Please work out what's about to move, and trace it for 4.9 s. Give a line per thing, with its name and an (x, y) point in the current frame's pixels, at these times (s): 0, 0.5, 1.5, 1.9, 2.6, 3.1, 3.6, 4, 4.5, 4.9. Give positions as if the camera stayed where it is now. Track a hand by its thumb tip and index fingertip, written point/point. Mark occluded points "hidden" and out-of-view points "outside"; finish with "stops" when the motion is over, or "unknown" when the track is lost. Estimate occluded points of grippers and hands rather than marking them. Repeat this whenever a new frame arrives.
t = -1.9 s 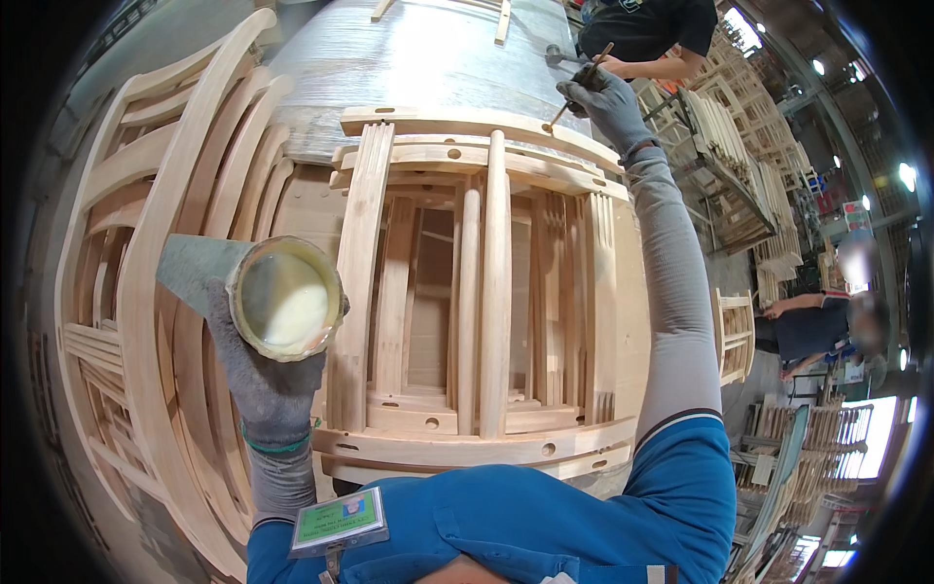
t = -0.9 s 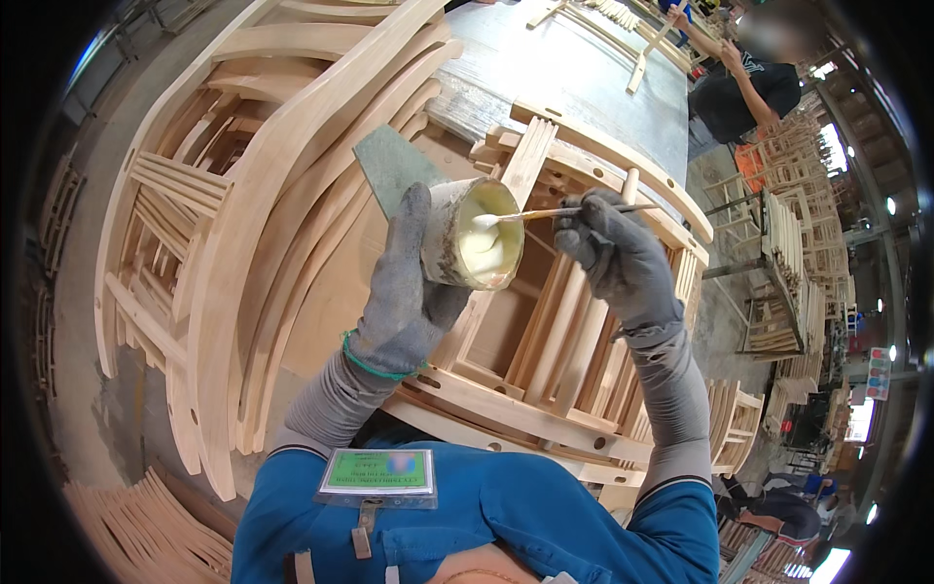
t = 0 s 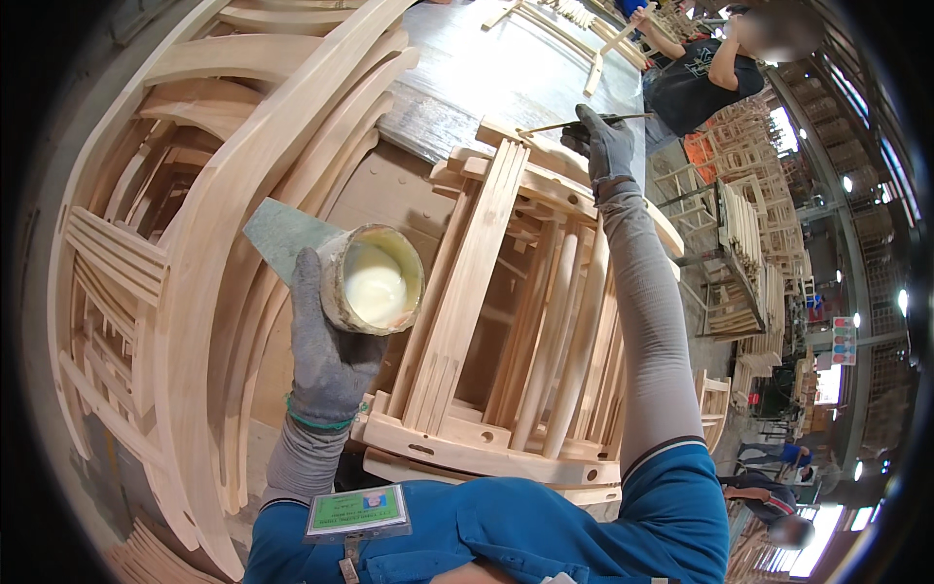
glue cup with flat metal blade: (365, 277) (372, 276) (415, 394) (397, 432) (306, 417) (301, 412) (297, 419) (316, 426) (428, 498) (470, 493)
thin wooden glue brush: (584, 123) (556, 94) (584, 414) (560, 415) (510, 466) (492, 479) (469, 466) (496, 483) (534, 540) (550, 547)
left hand: (300, 263)/(355, 236) (305, 259)/(361, 235) (404, 416)/(376, 320) (356, 444)/(375, 383) (247, 424)/(284, 377) (274, 433)/(262, 370) (251, 427)/(273, 377) (258, 425)/(298, 385) (369, 499)/(429, 439) (401, 485)/(466, 443)
right hand: (582, 103)/(584, 113) (537, 88)/(548, 95) (552, 426)/(562, 416) (610, 423)/(588, 410) (521, 466)/(525, 459) (467, 474)/(477, 468) (432, 463)/(458, 464) (471, 484)/(479, 477) (524, 549)/(543, 546) (568, 573)/(592, 566)

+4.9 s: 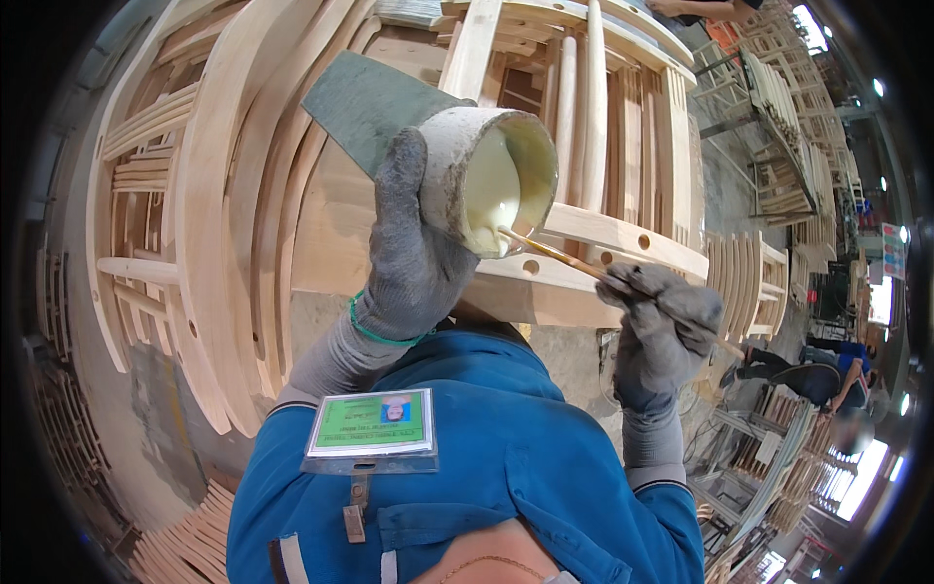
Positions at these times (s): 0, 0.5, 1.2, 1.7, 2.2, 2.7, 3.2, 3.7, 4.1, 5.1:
glue cup with flat metal blade: (476, 177) (442, 170) (409, 181) (455, 188) (455, 163) (434, 125) (346, 112) (351, 108) (374, 94) (603, 142)
thin wooden glue brush: (598, 273) (640, 287) (590, 267) (626, 268) (602, 276) (618, 114) outside outside outside (704, 162)
left hand: (386, 142)/(461, 116) (362, 152)/(428, 121) (324, 170)/(392, 128) (383, 161)/(449, 135) (393, 171)/(436, 109) (364, 123)/(413, 86) (292, 121)/(313, 89) (294, 114)/(321, 85) (298, 102)/(342, 65) (564, 94)/(604, 104)
right hand: (633, 324)/(662, 305) (625, 278)/(627, 271) (553, 265)/(577, 269) (647, 283)/(667, 264) (634, 326)/(653, 312) (678, 114)/(660, 106) outside outside outside (736, 167)/(723, 161)

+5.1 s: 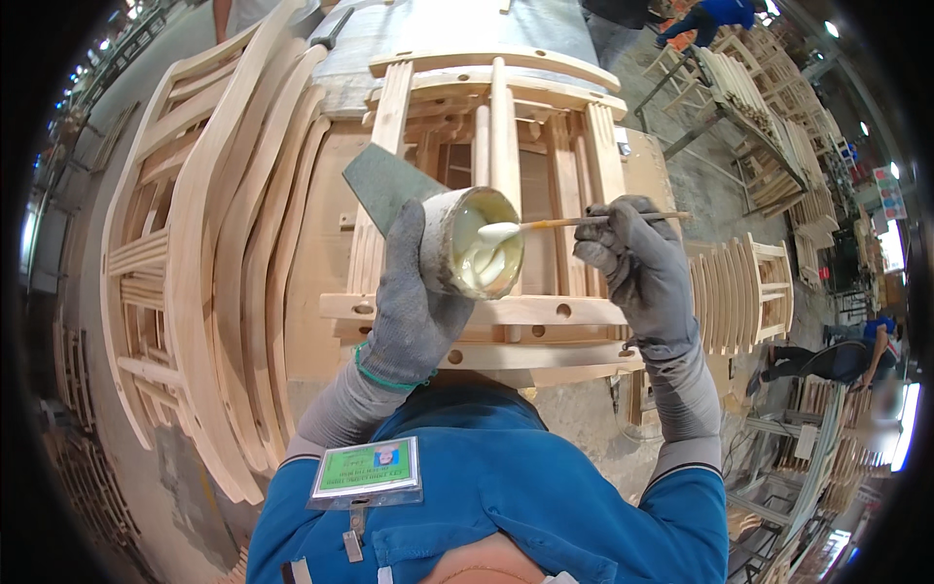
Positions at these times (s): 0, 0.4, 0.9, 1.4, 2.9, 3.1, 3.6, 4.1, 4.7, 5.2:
glue cup with flat metal blade: (464, 241) (476, 218) (410, 203) (412, 191) (546, 296) (563, 325) (520, 315) (477, 303) (413, 295) (388, 311)
thin wooden glue brush: (587, 220) (591, 182) (641, 82) (626, 67) (657, 299) (648, 324) (676, 356) (686, 354) (684, 355) (698, 365)
left hand: (410, 212)/(465, 199) (426, 196)/(471, 183) (363, 190)/(399, 173) (385, 183)/(400, 164) (512, 271)/(541, 247) (561, 357)/(545, 276) (479, 286)/(532, 274) (444, 290)/(475, 258) (363, 279)/(414, 249) (323, 298)/(387, 266)
right hand: (626, 214)/(611, 211) (625, 151)/(603, 156) (643, 69)/(646, 78) (614, 59)/(627, 63) (693, 301)/(681, 295) (694, 322)/(674, 312) (704, 352)/(696, 350) (676, 347)/(678, 346) (665, 353)/(670, 353) (700, 365)/(704, 354)

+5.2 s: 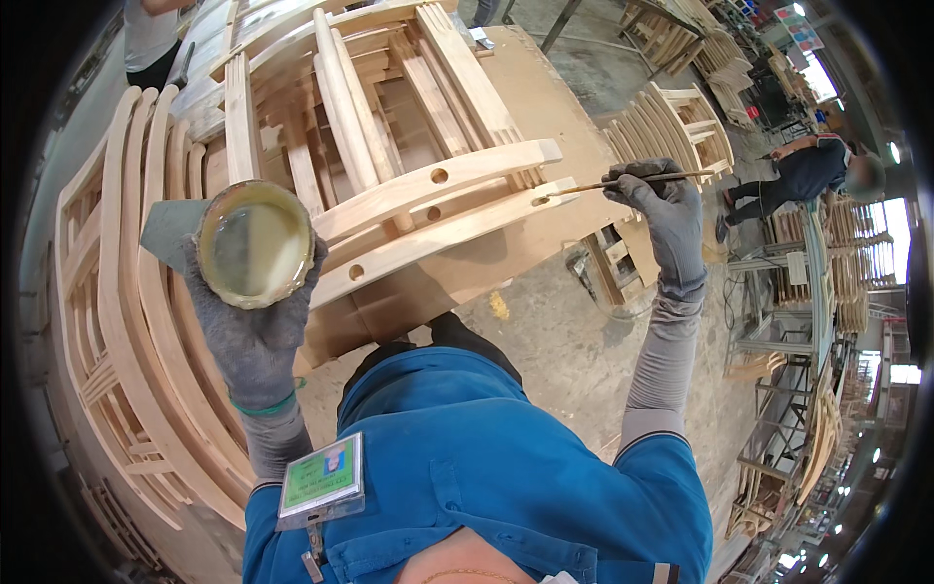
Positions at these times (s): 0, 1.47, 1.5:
glue cup with flat metal blade: (251, 242) (307, 545) (305, 550)
thin wooden glue brush: (623, 181) (516, 512) (508, 520)
left hand: (188, 253)/(236, 201) (275, 541)/(294, 523) (269, 542)/(290, 530)
right hand: (624, 180)/(625, 169) (539, 533)/(536, 517) (532, 541)/(529, 526)

